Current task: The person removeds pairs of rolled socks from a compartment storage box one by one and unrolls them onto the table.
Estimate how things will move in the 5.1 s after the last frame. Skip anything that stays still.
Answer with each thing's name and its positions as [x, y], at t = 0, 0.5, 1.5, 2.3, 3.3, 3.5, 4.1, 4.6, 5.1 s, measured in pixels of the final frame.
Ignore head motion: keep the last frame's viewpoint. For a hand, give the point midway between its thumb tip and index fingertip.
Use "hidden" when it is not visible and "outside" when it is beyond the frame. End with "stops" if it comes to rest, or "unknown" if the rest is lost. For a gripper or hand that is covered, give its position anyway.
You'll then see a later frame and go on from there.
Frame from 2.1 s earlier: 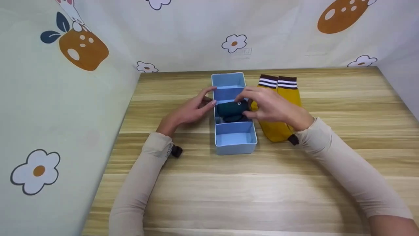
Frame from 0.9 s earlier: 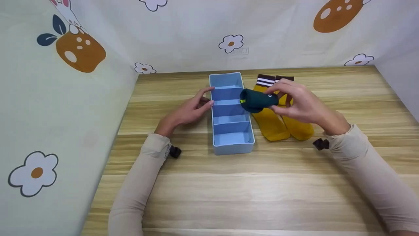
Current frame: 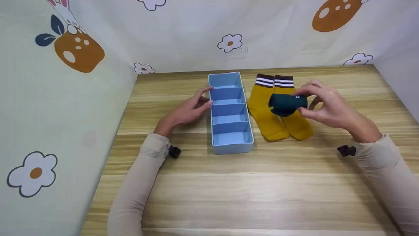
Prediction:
dark green ankle sock: [287, 104] [308, 107] [321, 115] stops
dark green ankle sock: [287, 102] [309, 104] [321, 112] stops
left hand: [211, 97] [211, 97] [212, 96] [266, 100] [328, 95] [323, 97] [313, 109] stops
right hand: [294, 106] [314, 104] [326, 113] [326, 113] [323, 114] [323, 114] [322, 113] [324, 110] [323, 108]

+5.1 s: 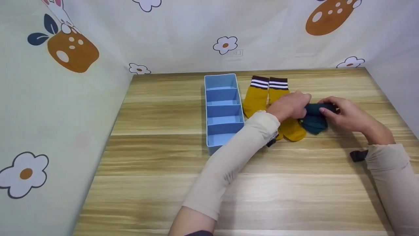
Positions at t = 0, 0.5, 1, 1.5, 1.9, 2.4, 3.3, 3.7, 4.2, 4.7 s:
left hand: [304, 111] [304, 108] [303, 107] [304, 106] [304, 105] [304, 106] [302, 100] stops
right hand: [316, 109] [317, 111] [318, 108] [318, 109] [317, 106] [318, 104] [320, 97] [317, 102] stops

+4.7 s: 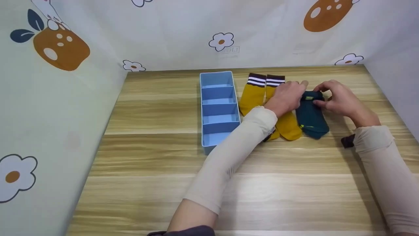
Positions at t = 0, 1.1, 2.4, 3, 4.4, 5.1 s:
left hand: [300, 97] [295, 96] [295, 99] [295, 99] [296, 116] [297, 123]
right hand: [312, 100] [308, 94] [313, 89] [307, 93] [314, 100] [314, 96]

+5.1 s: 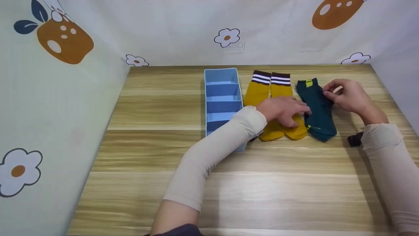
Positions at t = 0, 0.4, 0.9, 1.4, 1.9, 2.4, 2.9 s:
dark green ankle sock: [319, 109] [322, 108] [333, 107] [339, 104] [341, 107] [343, 109] [341, 106]
right hand: [319, 95] [324, 97] [340, 97] [340, 97] [340, 108] [330, 98] [332, 95]

